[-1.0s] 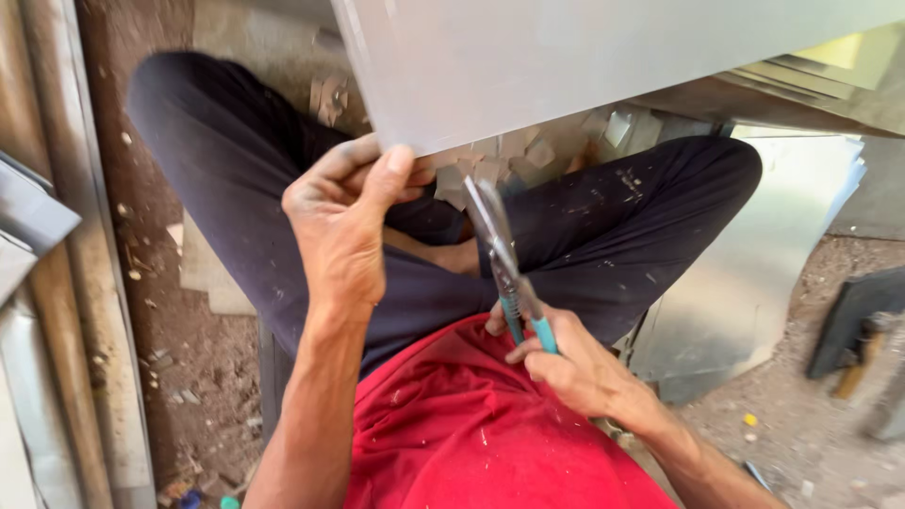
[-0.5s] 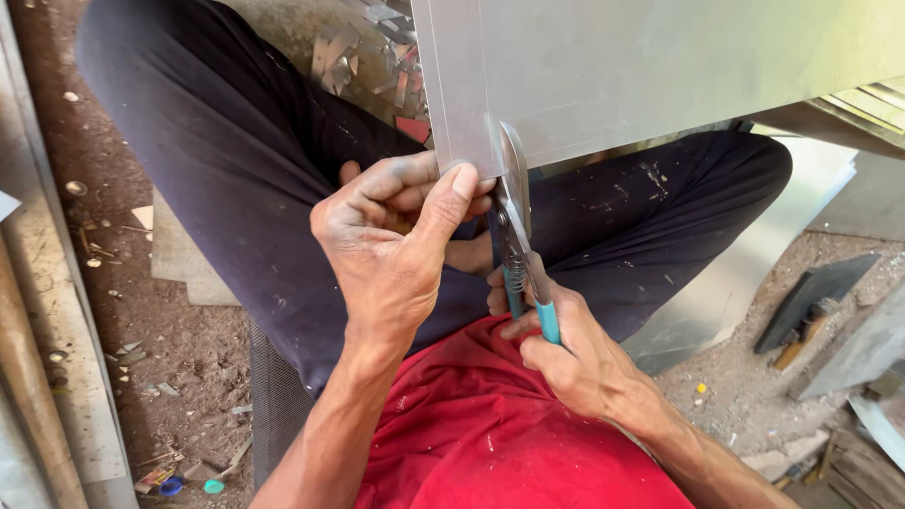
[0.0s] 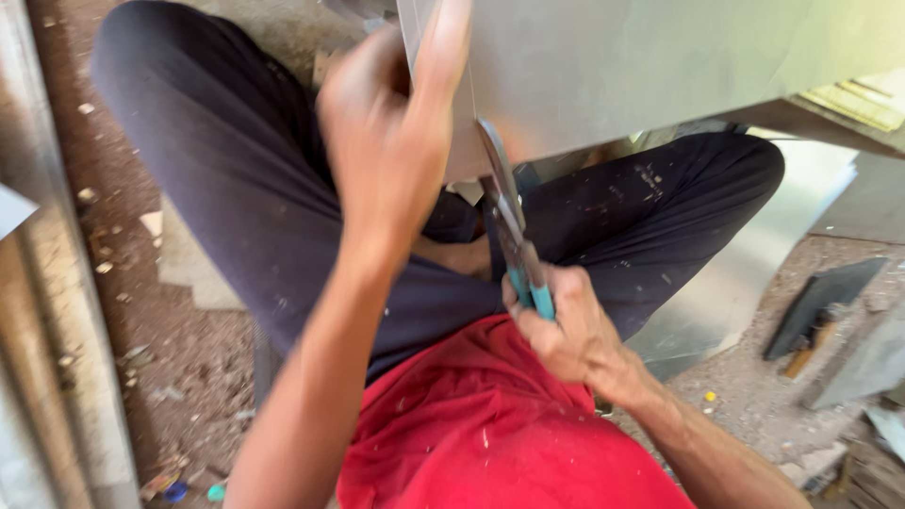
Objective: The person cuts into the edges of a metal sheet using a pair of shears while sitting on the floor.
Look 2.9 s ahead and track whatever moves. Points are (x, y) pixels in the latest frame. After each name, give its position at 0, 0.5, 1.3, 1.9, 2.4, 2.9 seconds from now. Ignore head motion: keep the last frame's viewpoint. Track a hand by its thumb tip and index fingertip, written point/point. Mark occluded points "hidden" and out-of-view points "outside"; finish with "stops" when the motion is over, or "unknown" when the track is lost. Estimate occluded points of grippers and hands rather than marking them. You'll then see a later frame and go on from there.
large gray metal sheet: (622, 68) (470, 45) (495, 41) (414, 23) (643, 96) (649, 72)
metal shears with teal handles: (512, 223) (616, 246) (617, 226) (635, 252) (526, 259) (501, 218)
left hand: (440, 43)/(427, 110) (633, 143)/(630, 134) (625, 143)/(617, 132) (456, 169)/(405, 94) (449, 148)/(449, 129) (454, 142)/(456, 134)
right hand: (523, 306)/(515, 295) (592, 337)/(567, 283) (613, 298)/(615, 285) (606, 330)/(597, 321) (530, 365)/(510, 339) (502, 331)/(469, 278)

